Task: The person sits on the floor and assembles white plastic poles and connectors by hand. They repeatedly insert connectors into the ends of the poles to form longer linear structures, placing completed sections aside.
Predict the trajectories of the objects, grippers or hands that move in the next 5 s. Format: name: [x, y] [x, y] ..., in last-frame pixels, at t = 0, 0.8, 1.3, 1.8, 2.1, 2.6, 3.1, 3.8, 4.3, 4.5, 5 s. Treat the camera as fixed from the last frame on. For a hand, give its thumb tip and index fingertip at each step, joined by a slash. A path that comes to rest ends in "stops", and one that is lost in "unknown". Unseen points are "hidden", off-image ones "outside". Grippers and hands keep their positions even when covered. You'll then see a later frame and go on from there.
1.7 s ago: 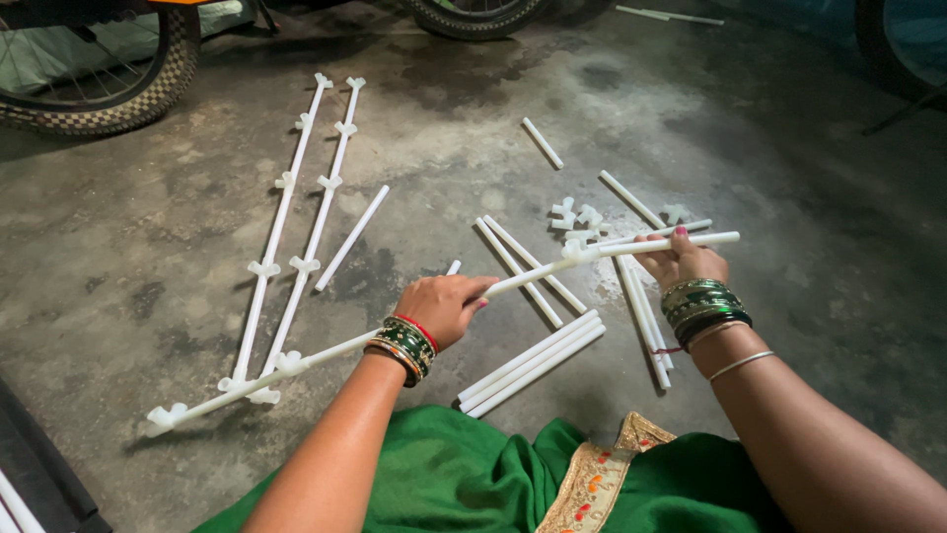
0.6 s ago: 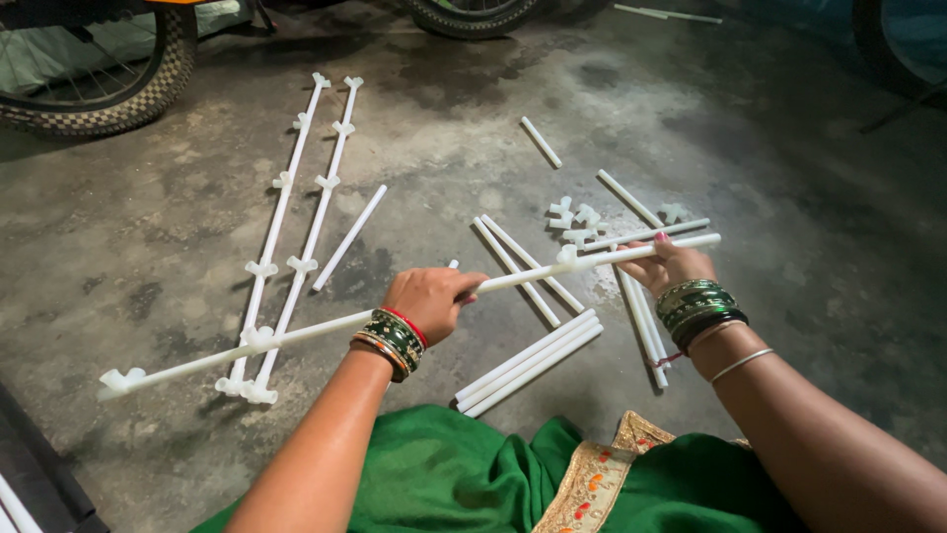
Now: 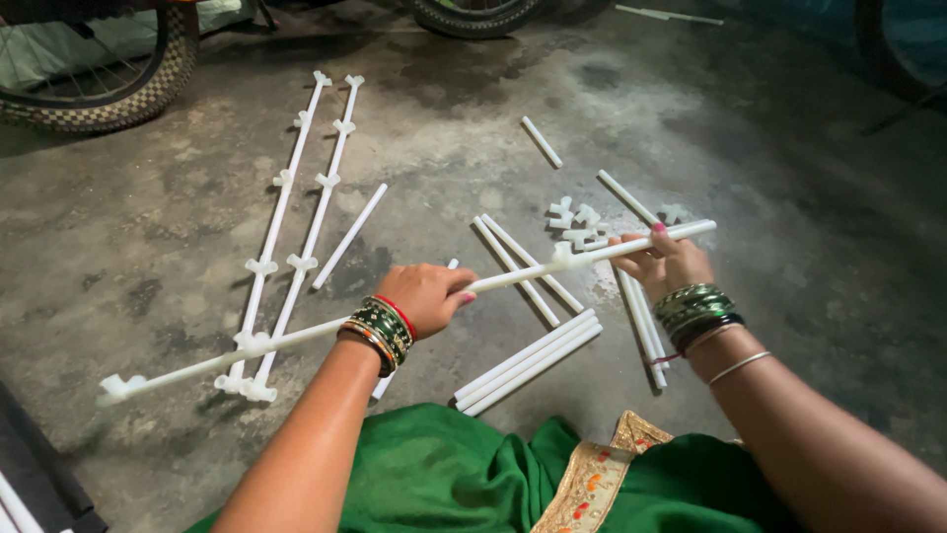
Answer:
long white pole assembly with connectors: [382, 314] [370, 310] [355, 311] [351, 305] [357, 308] [358, 303] [354, 308] [355, 316] stops
left hand: [471, 294]/[473, 283] [486, 293]/[484, 283] [490, 300]/[490, 289] [492, 297]/[484, 290] [497, 306]/[485, 301] [503, 315]/[486, 310] [495, 304]/[484, 299] [513, 316]/[489, 314] [506, 308]/[487, 303] [498, 301]/[485, 295] [494, 310]/[477, 310]
right hand: [659, 227]/[640, 232] [573, 267]/[576, 259] [564, 292]/[564, 284] [564, 299]/[565, 306] [569, 302]/[568, 315] [564, 311]/[577, 328] [553, 302]/[554, 287] [552, 315]/[554, 324] [546, 304]/[553, 292] [564, 292]/[574, 290] [567, 303]/[580, 308]

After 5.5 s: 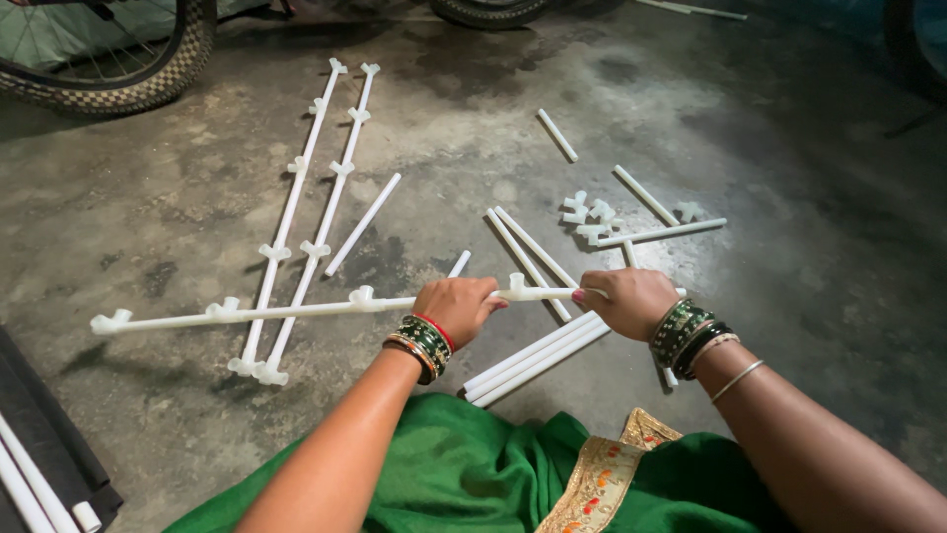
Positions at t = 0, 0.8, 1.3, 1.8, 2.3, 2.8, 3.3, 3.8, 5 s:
long white pole assembly with connectors: [367, 305] [346, 321] [337, 314] [335, 312] [344, 310] [353, 312] [345, 313] [339, 316] [336, 310]
white plastic connector: [593, 231] [593, 231] [593, 231] [611, 223] [655, 247] [661, 246] [647, 246] stops
left hand: [506, 301]/[485, 301] [493, 296]/[485, 268] [479, 287]/[472, 259] [477, 285]/[470, 257] [486, 273]/[485, 248] [503, 279]/[499, 266] [495, 277]/[489, 267] [498, 280]/[482, 274] [488, 283]/[475, 278]
right hand: [576, 296]/[588, 297] [636, 234]/[630, 234] [615, 254]/[590, 223] [610, 259]/[595, 250] [646, 255]/[644, 244] [642, 257]/[651, 238] [650, 244]/[636, 233] [642, 243]/[631, 240] [644, 233]/[633, 245]

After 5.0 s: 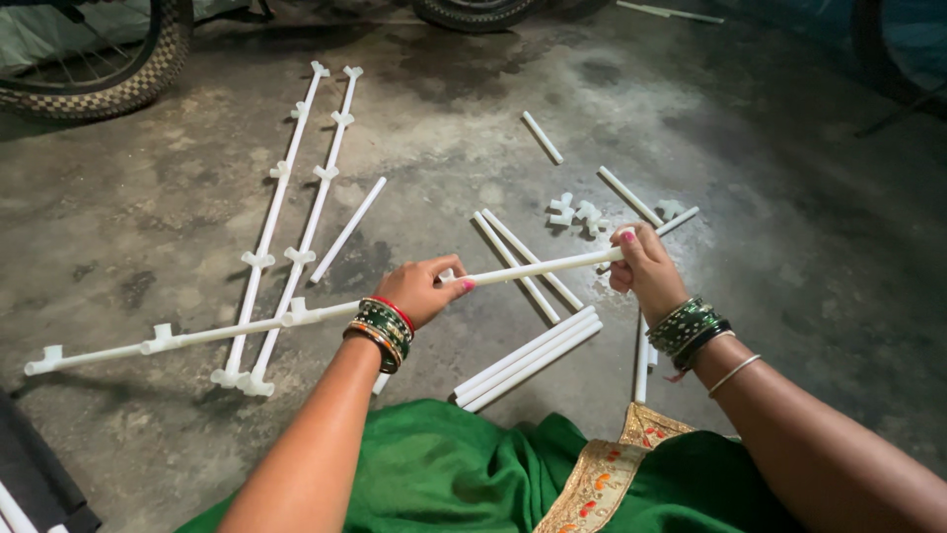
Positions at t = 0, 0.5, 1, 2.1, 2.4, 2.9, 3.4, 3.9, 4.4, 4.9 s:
long white pole assembly with connectors: [314, 315] [310, 316] [314, 320] [381, 265] [380, 260] [365, 274] [424, 162] [453, 170] [369, 174] [342, 182]
white plastic connector: [623, 244] [624, 242] [624, 245] [702, 246] [712, 247] [713, 258] [764, 270] [552, 312] [360, 351] [320, 362]
left hand: [471, 285]/[457, 280] [468, 288]/[455, 287] [473, 289]/[460, 281] [448, 283]/[453, 252] [457, 280]/[448, 242] [448, 245]/[373, 244] [582, 212]/[547, 190] [518, 241]/[524, 238] [372, 281]/[373, 262] [310, 312]/[305, 289]
right hand: [626, 233]/[615, 245] [626, 229]/[612, 235] [624, 221]/[615, 247] [691, 227]/[680, 236] [700, 234]/[690, 234] [693, 243]/[686, 246] [738, 236]/[727, 248] [548, 348]/[559, 309] [502, 319]/[501, 308] [471, 320]/[470, 311]

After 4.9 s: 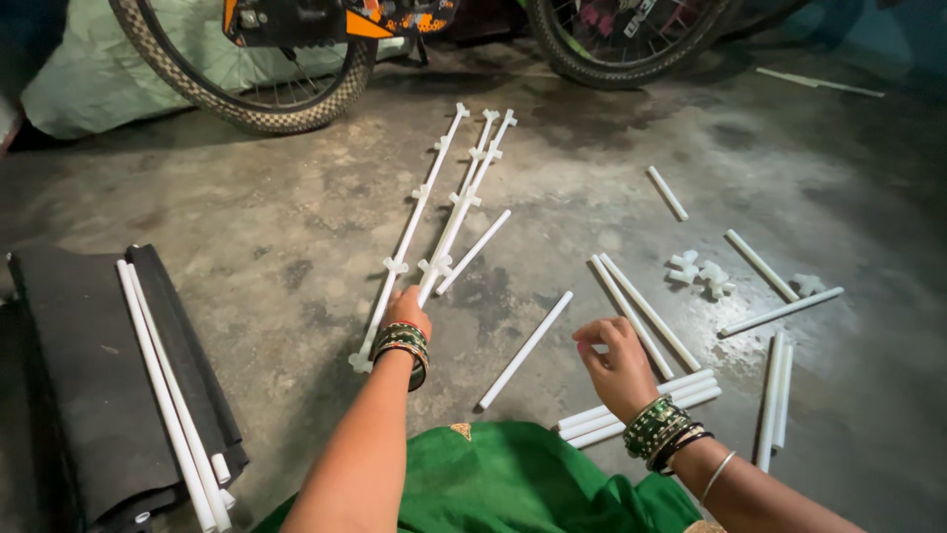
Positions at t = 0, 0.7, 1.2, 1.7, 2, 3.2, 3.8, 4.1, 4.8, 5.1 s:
white plastic pole: [473, 252] [481, 246] [502, 251] [570, 289] [575, 295] [554, 271] stops
white plastic pole: [525, 351] [525, 351] [525, 351] [525, 351] [577, 375] [533, 366] [528, 355] stops
white plastic pole: [632, 317] [632, 317] [632, 317] [626, 299] [601, 265] stops
white plastic pole: [650, 312] [650, 312] [650, 312] [636, 295] [609, 263] stops
white plastic pole: [771, 403] [771, 403] [771, 403] [771, 403] [753, 382] [653, 338] stops
white plastic pole: [783, 395] [783, 395] [783, 395] [783, 395] [762, 380] [666, 345] [674, 355] [687, 383] [679, 352] [633, 307]
white plastic connector: [426, 364] [376, 370] stops
left hand: [421, 316]/[419, 294] [458, 304]/[469, 281] [494, 313]/[499, 302] [553, 364]/[564, 346] [571, 377]/[581, 346] [578, 382]/[592, 345] [597, 378]/[601, 336] [623, 376]/[633, 337] [625, 368]/[636, 336] [592, 312]/[589, 310]
right hand: [580, 347]/[579, 338] [585, 337]/[584, 328] [607, 343]/[608, 332] [658, 349]/[666, 343] [741, 378]/[746, 370] [645, 364]/[661, 341] [662, 379]/[659, 358] [660, 368]/[659, 367] [650, 346]/[650, 335] [643, 313]/[643, 300]

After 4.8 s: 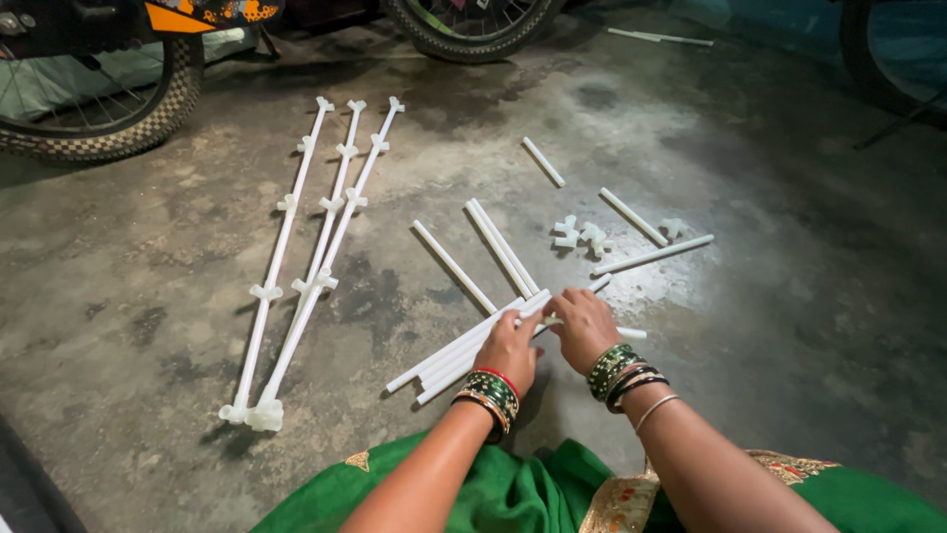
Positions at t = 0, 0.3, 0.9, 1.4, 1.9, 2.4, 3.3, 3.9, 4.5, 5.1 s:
white plastic pole: [580, 326] [529, 287] [479, 241] [483, 249] [502, 250] [566, 271] [569, 318] [569, 319] [562, 329] [528, 290]
white plastic connector: [565, 240] [565, 240] [567, 242] [567, 241] [572, 256] [644, 265] [617, 290] [621, 290] [621, 305] [532, 365]
left hand: [532, 352]/[537, 318] [491, 303]/[488, 300] [460, 281]/[466, 286] [464, 289]/[470, 289] [484, 294]/[488, 279] [532, 303]/[540, 322] [522, 340]/[524, 328] [524, 338]/[527, 328] [543, 341]/[541, 328] [532, 346]/[521, 336]
right hand: [552, 326]/[549, 315] [539, 294]/[537, 282] [578, 255]/[567, 244] [582, 277]/[558, 240] [563, 266]/[563, 253] [663, 263]/[640, 261] [629, 288]/[628, 276] [634, 279]/[620, 277] [630, 298]/[620, 305] [580, 335]/[558, 305]

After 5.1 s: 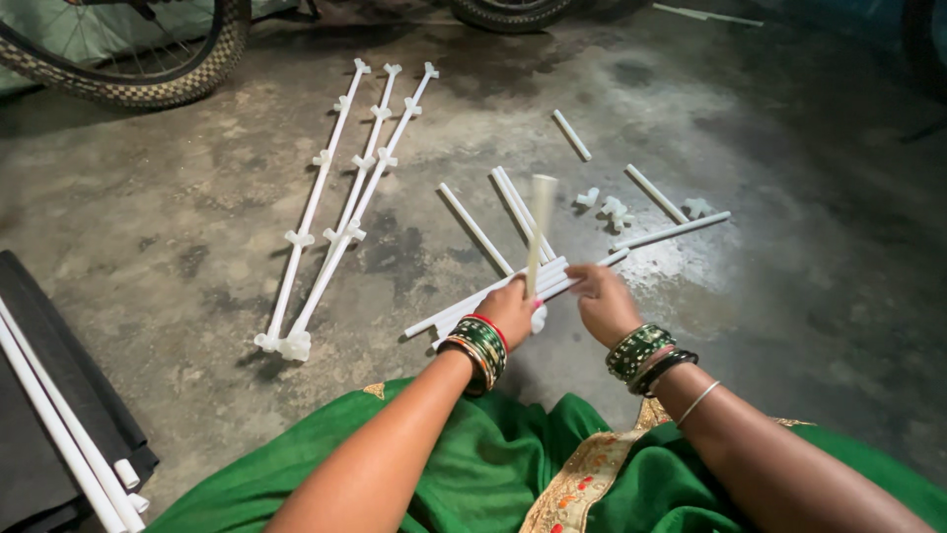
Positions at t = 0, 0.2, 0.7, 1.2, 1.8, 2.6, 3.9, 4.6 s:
white plastic pole: [537, 244] [556, 263] [578, 285] [577, 293] [587, 276] [588, 289] [538, 236] [559, 223]
white plastic connector: [537, 317] [520, 319] [496, 282] [514, 275] [508, 265] [527, 281] hidden hidden
left hand: [538, 299]/[529, 290] [528, 307]/[517, 300] [517, 275]/[522, 276] [531, 279]/[540, 272] [526, 262]/[533, 258] [534, 297]/[537, 276] [507, 261]/[504, 257] [519, 251]/[526, 237]
right hand: [583, 291]/[565, 262] [581, 265]/[589, 228] [559, 290]/[562, 278] [569, 289]/[566, 305] [565, 278]/[561, 261] [554, 290]/[554, 276] [602, 230]/[596, 222] [642, 207]/[634, 204]

